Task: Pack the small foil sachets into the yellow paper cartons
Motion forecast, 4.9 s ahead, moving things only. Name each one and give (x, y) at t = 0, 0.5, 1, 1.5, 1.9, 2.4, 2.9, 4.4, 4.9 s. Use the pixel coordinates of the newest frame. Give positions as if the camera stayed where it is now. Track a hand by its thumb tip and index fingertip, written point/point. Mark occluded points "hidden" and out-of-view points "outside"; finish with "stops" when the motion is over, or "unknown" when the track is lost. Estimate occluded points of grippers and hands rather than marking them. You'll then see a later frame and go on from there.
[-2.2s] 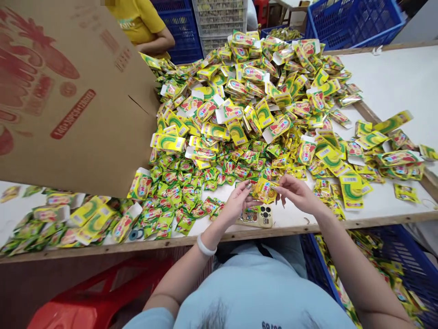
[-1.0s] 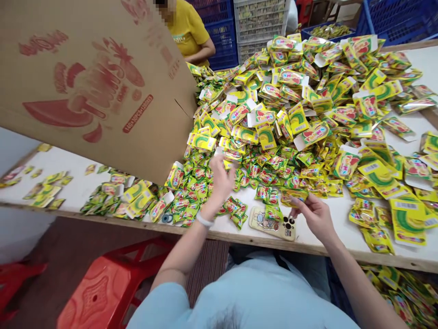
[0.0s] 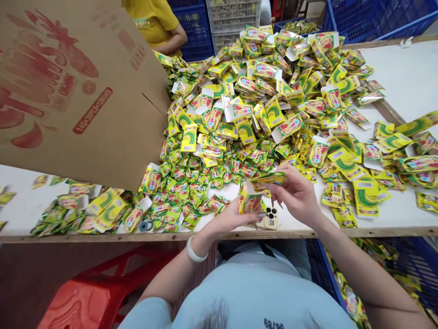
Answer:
yellow paper carton: (250, 199) (254, 212) (277, 222) hidden hidden hidden hidden hidden hidden
yellow paper carton: (151, 179) (151, 179) (151, 179) (151, 179) (151, 179) (151, 179) (164, 170) (280, 222) hidden
bunch of foil sachets: (269, 180) (268, 202) hidden hidden hidden hidden hidden hidden hidden
bunch of foil sachets: hidden hidden (271, 187) (271, 187) (250, 193) (273, 192) (291, 185) hidden hidden
left hand: (264, 217)/(260, 212) (266, 225)/(269, 218) (275, 239)/(274, 205) (240, 186)/(243, 180) (246, 189)/(254, 191) (187, 185)/(184, 175) (180, 180)/(171, 175) (289, 245)/(284, 210) (243, 187)/(246, 183)
right hand: (270, 188)/(268, 184) (271, 204)/(267, 202) (303, 225)/(299, 230) (275, 182)/(286, 186) (251, 201)/(257, 196) (274, 198)/(276, 199) (289, 191)/(289, 188) (302, 225)/(294, 225) (302, 174)/(308, 183)

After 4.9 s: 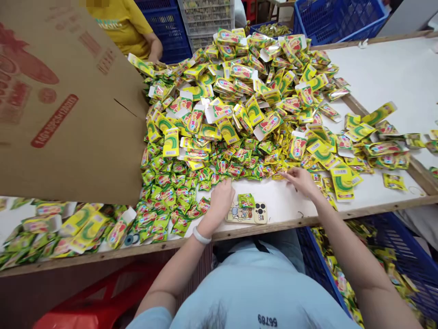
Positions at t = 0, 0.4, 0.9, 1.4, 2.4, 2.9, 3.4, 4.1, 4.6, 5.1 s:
yellow paper carton: (229, 132) (229, 132) (229, 132) (224, 138) (260, 210) (366, 160) hidden hidden hidden hidden
yellow paper carton: hidden hidden hidden (200, 134) (200, 134) (200, 134) (200, 134) (200, 134) (202, 144) (214, 155)
bunch of foil sachets: (279, 175) (255, 183) (280, 183) (293, 178) hidden hidden hidden hidden hidden hidden
bunch of foil sachets: hidden hidden hidden hidden hidden hidden (233, 171) (242, 177) (272, 173) (281, 176)
left hand: (231, 189)/(234, 184) (247, 188)/(250, 182) (253, 162)/(248, 160) (234, 147)/(232, 141) (266, 235)/(261, 230) (246, 184)/(250, 168) (232, 178)/(233, 179) (244, 186)/(244, 178) (221, 147)/(203, 142) (227, 167)/(223, 156)
right hand: (285, 170)/(292, 178) (259, 187)/(263, 192) (280, 183)/(279, 181) (294, 181)/(292, 182) (276, 208)/(274, 216) (363, 175)/(361, 166) (283, 159)/(284, 164) (254, 179)/(254, 180) (268, 177)/(267, 175) (280, 180)/(280, 176)

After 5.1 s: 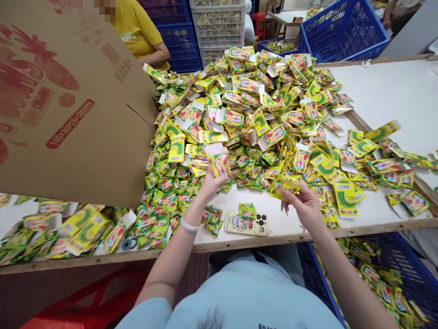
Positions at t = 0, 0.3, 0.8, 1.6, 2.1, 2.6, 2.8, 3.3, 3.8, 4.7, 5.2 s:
yellow paper carton: (219, 163) (250, 198) (252, 210) hidden hidden hidden hidden hidden hidden hidden hidden
yellow paper carton: (177, 149) (177, 149) (177, 149) (177, 149) (177, 149) (177, 149) (177, 145) (194, 161) (236, 201) (256, 222) (253, 228)
bunch of foil sachets: (285, 187) (268, 179) (265, 202) hidden hidden hidden hidden hidden hidden hidden hidden
bunch of foil sachets: hidden hidden hidden hidden (249, 200) (264, 193) (270, 196) (242, 203) (256, 211) (265, 222) hidden
left hand: (231, 174)/(227, 164) (260, 215)/(259, 207) (265, 233)/(260, 223) (235, 179)/(237, 179) (246, 191)/(244, 195) (216, 163)/(213, 161) (191, 144)/(181, 141) (211, 163)/(205, 153) (241, 195)/(248, 193) (261, 243)/(262, 202) (264, 252)/(264, 207)
right hand: (283, 191)/(284, 187) (271, 185)/(271, 178) (273, 206)/(268, 208) (289, 175)/(281, 170) (258, 191)/(257, 197) (264, 201)/(266, 201) (271, 201)/(273, 202) (244, 204)/(238, 199) (259, 217)/(251, 210) (273, 220)/(268, 227) (277, 228)/(263, 230)

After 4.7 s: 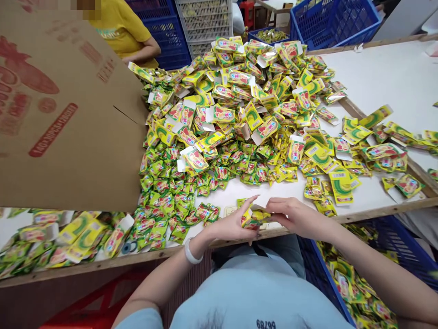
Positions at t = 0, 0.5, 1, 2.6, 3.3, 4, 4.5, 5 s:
yellow paper carton: (252, 218) (249, 223) (252, 231) hidden hidden hidden hidden hidden
yellow paper carton: (194, 159) (194, 159) (194, 159) (194, 159) (194, 159) (183, 162) (239, 196) (247, 208)
bunch of foil sachets: hidden hidden hidden (248, 193) (258, 195) (269, 190) (253, 177) (253, 200)
left hand: (258, 238)/(258, 197) (261, 246)/(260, 202) unknown
right hand: (268, 214)/(264, 221) (272, 222)/(259, 225) (266, 229)/(261, 238) (254, 191)/(256, 197) (256, 198)/(255, 199) (267, 193)/(271, 193) (254, 182)/(255, 180) (257, 206)/(252, 203)

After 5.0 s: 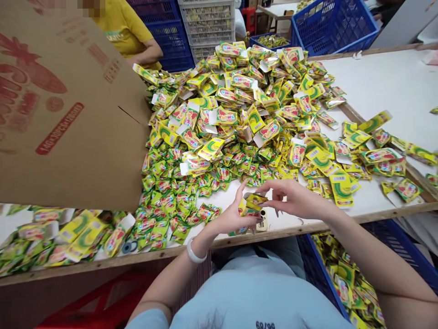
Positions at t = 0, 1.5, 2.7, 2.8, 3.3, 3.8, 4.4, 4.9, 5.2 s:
yellow paper carton: (211, 148) (211, 148) (211, 148) (212, 147) (257, 193) (244, 188) (260, 208) (267, 218) (272, 214)
bunch of foil sachets: hidden hidden (261, 191) (267, 194) (264, 203) (293, 189) (267, 201) hidden hidden
left hand: (262, 223)/(246, 183) (227, 184)/(231, 170) (239, 171)/(242, 171) (227, 155)/(223, 148) (251, 198)/(245, 179) (262, 201)/(261, 198) (271, 224)/(268, 212) (272, 245)/(270, 224) (280, 240)/(277, 235)

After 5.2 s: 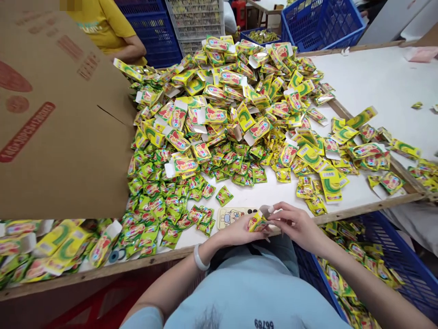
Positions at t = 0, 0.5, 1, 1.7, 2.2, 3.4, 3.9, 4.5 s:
yellow paper carton: (259, 220) (261, 253) (259, 254) (253, 249) (358, 166) hidden hidden hidden
yellow paper carton: (331, 184) (331, 184) (331, 184) (331, 184) (331, 184) (331, 184) (336, 182) (284, 206)
bunch of foil sachets: hidden hidden hidden hidden hidden (280, 197) (367, 220) hidden
left hand: (272, 242)/(269, 236) (274, 254)/(275, 245) (265, 245)/(268, 245) (259, 235)/(262, 237) (253, 217)/(254, 208) (274, 190)/(273, 193) (325, 187)/(337, 188) (290, 222)/(293, 206)
right hand: (269, 223)/(264, 226) (267, 239)/(262, 242) (265, 241)/(259, 246) (262, 231)/(262, 237) (368, 176)/(370, 175) (284, 196)/(279, 194) (371, 219)/(369, 218) (297, 206)/(287, 206)

